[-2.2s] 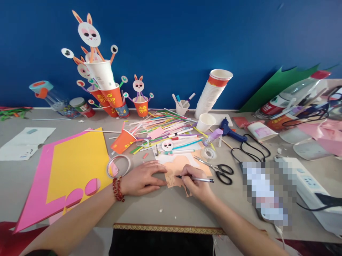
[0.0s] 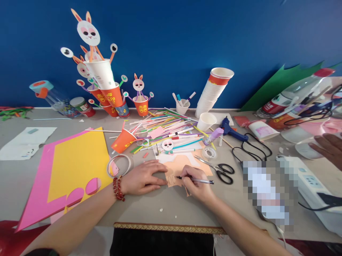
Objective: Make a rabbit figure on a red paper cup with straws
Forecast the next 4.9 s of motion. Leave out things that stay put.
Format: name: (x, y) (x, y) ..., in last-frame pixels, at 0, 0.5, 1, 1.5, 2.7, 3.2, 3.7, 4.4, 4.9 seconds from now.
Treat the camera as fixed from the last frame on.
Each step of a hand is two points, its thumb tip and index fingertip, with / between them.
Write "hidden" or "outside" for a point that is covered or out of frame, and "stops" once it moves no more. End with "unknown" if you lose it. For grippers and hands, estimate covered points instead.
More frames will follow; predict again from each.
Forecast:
black gel pen: (196, 180) (196, 180) (196, 181) (196, 182) (197, 175) (215, 161) (198, 159) (199, 165) (186, 168)
black pen cap: (157, 149) (157, 149) (157, 149) (157, 149) (157, 149) (157, 149) (155, 147) (179, 164) (182, 168)
left hand: (159, 186)/(167, 185) (160, 186)/(167, 185) (160, 187)/(167, 185) (160, 186)/(167, 185) (159, 187)/(168, 186) (157, 168)/(159, 169) (157, 147)/(155, 148) (179, 165)/(177, 163) (182, 170)/(176, 172)
right hand: (185, 178)/(186, 182) (185, 178)/(187, 183) (185, 179)/(187, 185) (185, 181)/(188, 187) (187, 170)/(183, 169) (205, 159)/(199, 157) (192, 159)/(191, 160) (194, 164)/(188, 165) (196, 165)/(192, 171)

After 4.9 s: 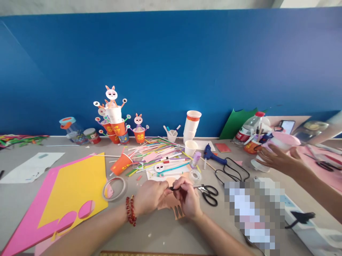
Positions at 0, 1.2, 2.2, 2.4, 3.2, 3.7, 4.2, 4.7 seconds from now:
black gel pen: (174, 188) (149, 162) stops
white marker with red end: (173, 161) (184, 186) (181, 185) (178, 190) (174, 199) stops
red marker cap: (166, 161) (166, 182) (144, 183) (149, 172) stops
left hand: (170, 189)/(165, 193) (166, 181)/(166, 182) (146, 184)/(144, 188) (153, 180)/(154, 179) (159, 194)/(156, 192) stops
right hand: (180, 183)/(177, 189) (173, 182)/(170, 182) (175, 180)/(173, 183) (167, 190)/(169, 192) (165, 199)/(167, 203) stops

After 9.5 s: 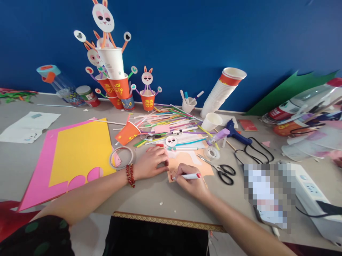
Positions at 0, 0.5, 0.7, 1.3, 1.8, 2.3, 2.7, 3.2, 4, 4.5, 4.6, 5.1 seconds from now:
white marker with red end: (188, 176) (188, 176) (187, 176) (188, 176) (189, 176) (188, 177) (188, 177) (195, 173) (193, 177) stops
right hand: (178, 175)/(180, 181) (178, 175)/(180, 180) (178, 175)/(180, 180) (178, 175)/(180, 180) (179, 175)/(181, 180) (179, 176)/(181, 181) (178, 175)/(181, 181) (183, 171)/(185, 174) (182, 174)/(186, 179) stops

